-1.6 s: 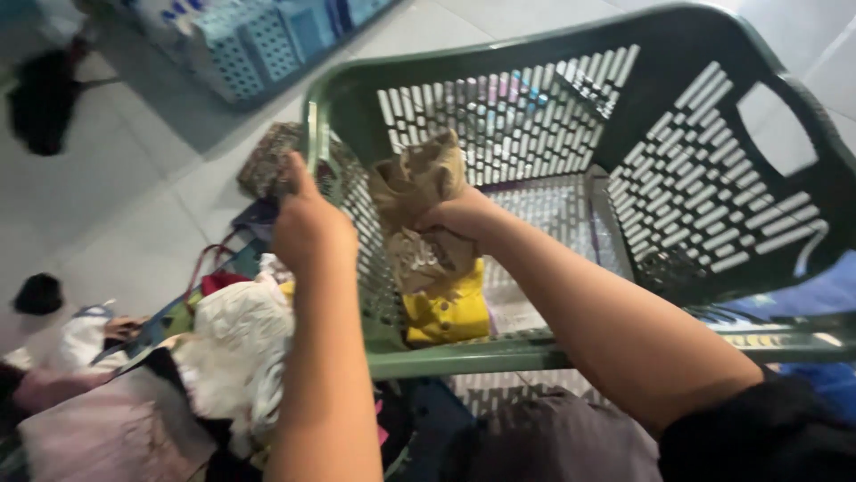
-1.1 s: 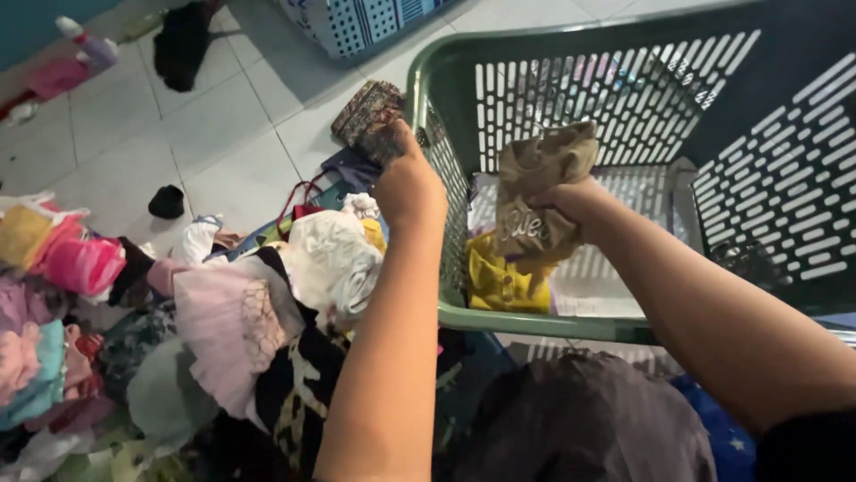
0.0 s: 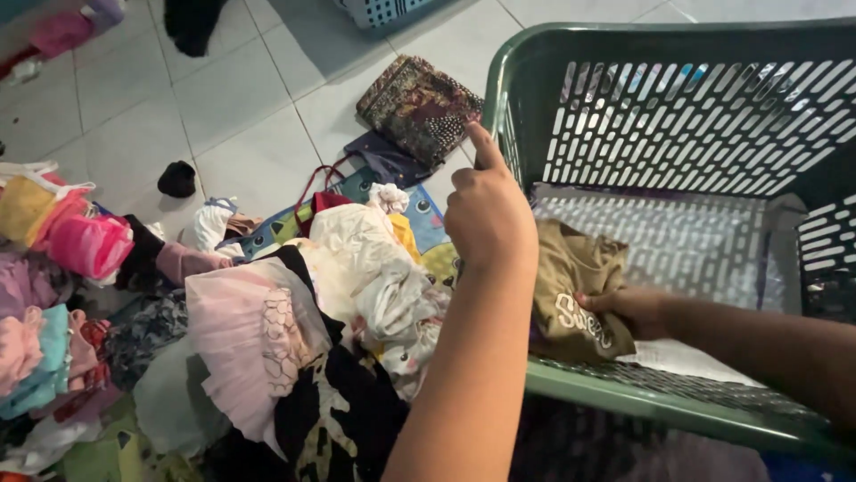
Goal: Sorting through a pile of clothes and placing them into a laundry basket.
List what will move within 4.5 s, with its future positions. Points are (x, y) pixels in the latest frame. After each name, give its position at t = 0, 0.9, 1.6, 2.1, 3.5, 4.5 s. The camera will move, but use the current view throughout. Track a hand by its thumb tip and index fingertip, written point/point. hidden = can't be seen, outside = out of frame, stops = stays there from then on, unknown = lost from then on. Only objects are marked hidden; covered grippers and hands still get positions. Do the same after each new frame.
green laundry basket: (682, 228) (668, 248) (646, 242) (669, 256) (699, 389) (699, 389)
brown garment with lettering: (578, 292) (575, 294) (573, 305) (556, 303) (552, 334) (552, 334)
white and pink clothes stack: (401, 301) (401, 301) (401, 301) (401, 301) (398, 372) (402, 444)
left hand: (487, 179)/(464, 122) (491, 195)/(468, 138) (496, 188)/(471, 131) (509, 192)/(464, 130) (363, 381)/(344, 347) outside/(339, 399)
right hand: (575, 302)/(574, 315) (519, 361)/(493, 340) (537, 307)/(566, 300) (546, 308)/(534, 296) (424, 434)/(372, 345) outside

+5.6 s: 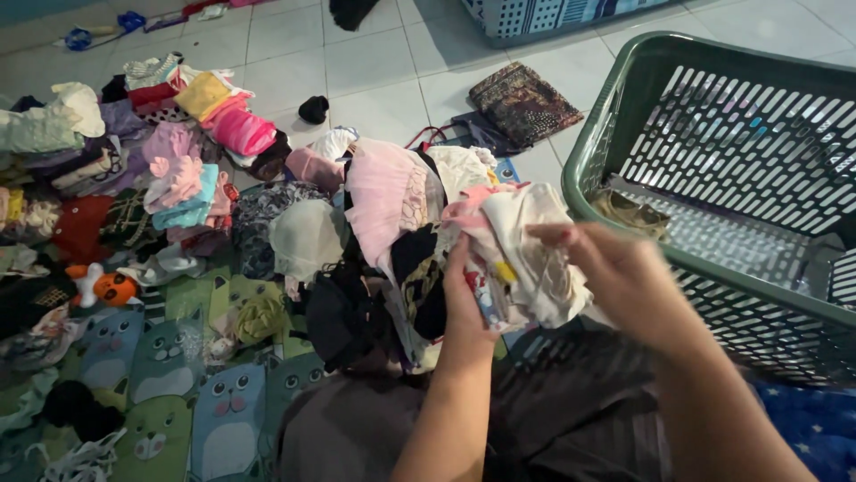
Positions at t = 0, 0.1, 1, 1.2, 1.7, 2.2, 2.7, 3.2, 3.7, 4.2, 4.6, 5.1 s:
green laundry basket: (729, 201) (729, 201) (785, 178) (759, 160) (712, 150) (722, 154) (632, 237) stops
white and pink clothes stack: (524, 254) (532, 254) (678, 167) (638, 206) (607, 241) (615, 218) stops
black and gold patterned clothes stack: (421, 274) (421, 274) (421, 274) (421, 274) (421, 274) (421, 274) (421, 274) (423, 272) (437, 261) (425, 276) (440, 265) (470, 272)
left hand: (464, 231)/(497, 211) (463, 229)/(506, 202) (595, 128)/(566, 105) (578, 160)/(562, 112) (576, 167)/(560, 116) (582, 165)/(564, 112) (544, 182)/(531, 150) (410, 283)/(379, 269) (399, 285)/(408, 274) (399, 301)/(406, 312) (392, 301)/(403, 293) (419, 266)/(461, 261)
right hand: (565, 240)/(542, 235) (587, 212)/(596, 184) (688, 148)/(683, 154) (636, 193)/(647, 192) (611, 239)/(606, 231) (619, 259)/(571, 241) (597, 229)/(582, 214) (493, 274)/(482, 262) (454, 291)/(455, 248) (426, 343)/(422, 272) (436, 309)/(459, 253) (468, 319)/(495, 249)

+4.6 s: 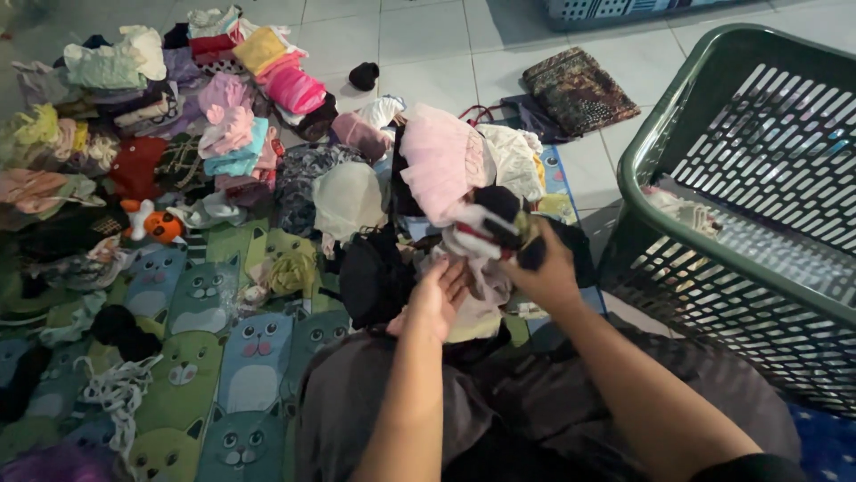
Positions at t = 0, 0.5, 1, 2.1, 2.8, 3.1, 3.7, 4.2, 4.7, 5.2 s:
green laundry basket: (756, 208) (756, 208) (756, 208) outside (825, 77) (826, 85) outside (822, 171) stops
black and gold patterned clothes stack: (498, 230) (540, 235) (649, 200) (709, 148) (711, 156) (700, 159) (703, 156) (723, 151) stops
left hand: (443, 262)/(453, 256) (487, 224)/(527, 225) (571, 199)/(614, 178) (667, 90)/(653, 78) (665, 96)/(657, 87) (669, 99)/(657, 91) (663, 93)/(652, 86) (652, 85)/(641, 73) (499, 223)/(496, 213) (526, 234)/(524, 229)
right hand: (494, 271)/(524, 218) (539, 277)/(578, 210) (694, 181)/(808, 110) (720, 145)/(721, 151) (699, 158)/(768, 114) (675, 188)/(676, 152) (680, 176)/(668, 171) (700, 149)/(688, 140) (666, 201)/(680, 163) (552, 294)/(548, 217)

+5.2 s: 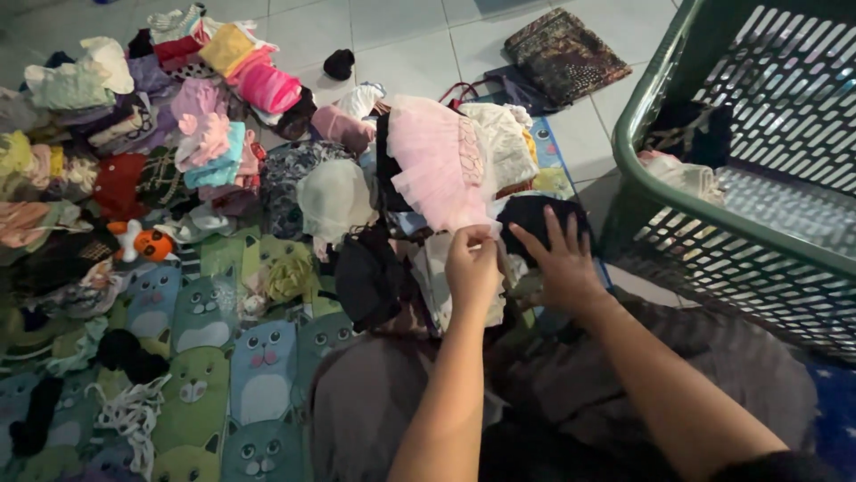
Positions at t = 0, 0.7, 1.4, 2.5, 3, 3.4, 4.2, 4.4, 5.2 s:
green laundry basket: (756, 161) (756, 161) (756, 161) (756, 161) (756, 161) (756, 161) (837, 134) (839, 99) (800, 80)
black and pastel clothes stack: (542, 230) (522, 213) (558, 245) (596, 231) (583, 235) (588, 231) (788, 82) (728, 95) (685, 114)
left hand: (489, 238)/(487, 233) (488, 227)/(522, 230) (505, 234)/(519, 219) (491, 231)/(523, 218) (563, 239)/(559, 197) (541, 223)/(573, 200) (631, 68)/(605, 37) (615, 82)/(604, 44) (630, 96)/(610, 42)
right hand: (522, 298)/(510, 219) (535, 254)/(538, 195) (599, 230)/(604, 198) (640, 291)/(660, 231) (620, 253)/(642, 192) (638, 229)/(650, 165) (788, 60)/(775, 69) (724, 80)/(733, 81) (633, 138)/(650, 88)

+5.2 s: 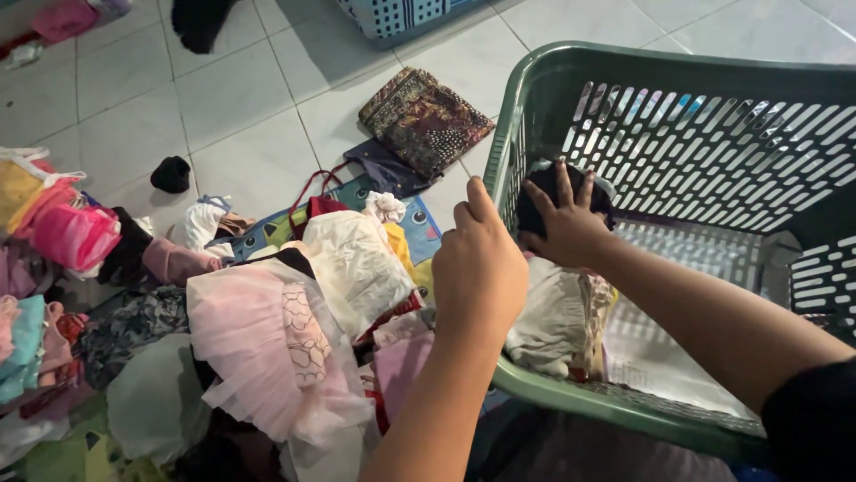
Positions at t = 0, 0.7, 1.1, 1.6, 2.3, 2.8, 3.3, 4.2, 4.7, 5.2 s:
green laundry basket: (682, 241) (744, 251) (820, 281) (849, 324) stops
pink folded cloth stack: (404, 368) (404, 368) (404, 368) (404, 368) (404, 368) (404, 368) (414, 369) (402, 369) (400, 396) (509, 431)
left hand: (504, 240)/(467, 183) (488, 222)/(463, 182) (501, 202)/(475, 172) (482, 267)/(480, 222) (499, 299)/(495, 253) (385, 428)/(387, 407) (366, 474)/(367, 445) (373, 472)/(363, 445) (303, 465)/(351, 420) (439, 457)/(451, 380)
right hand: (521, 240)/(526, 184) (529, 223)/(536, 154) (525, 330)/(534, 248) (547, 317)/(545, 294) (555, 320)/(558, 310) (483, 453)/(474, 430) (447, 379)/(452, 383) (415, 384)/(421, 382) (455, 448)/(445, 383) outside/(537, 380)

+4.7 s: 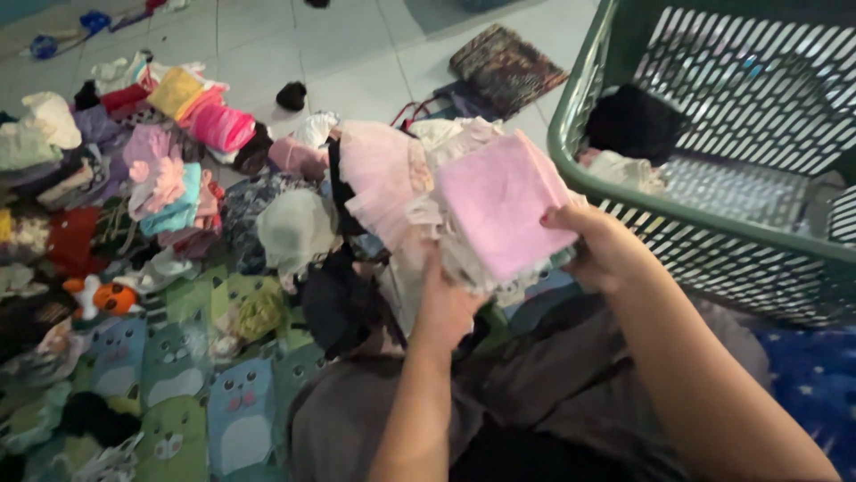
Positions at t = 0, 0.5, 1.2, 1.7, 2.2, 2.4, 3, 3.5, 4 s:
green laundry basket: (722, 154) (722, 154) (767, 107) (731, 92) (731, 91) (740, 94) (688, 155) stops
pink folded cloth stack: (503, 208) (595, 187) (624, 132) (609, 159) (601, 155) (606, 158) (623, 160) stops
floral and cream clothes stack: hidden hidden (474, 231) (474, 231) (474, 231) (474, 231) (474, 231) (491, 260) (492, 248)
left hand: (429, 250)/(459, 236) (549, 184)/(553, 166) (566, 118)/(563, 83) (568, 116)/(567, 88) (570, 114)/(562, 84) (570, 114)/(564, 84) (453, 228)/(449, 214) (426, 280)/(425, 271) (439, 279)/(430, 268)
right hand: (549, 218)/(539, 197) (641, 186)/(616, 169) (610, 127)/(611, 115) (597, 148)/(648, 127) (576, 195)/(592, 136) (602, 172)/(621, 114) (554, 233)/(526, 217) (494, 276)/(500, 283) (500, 281)/(508, 262)

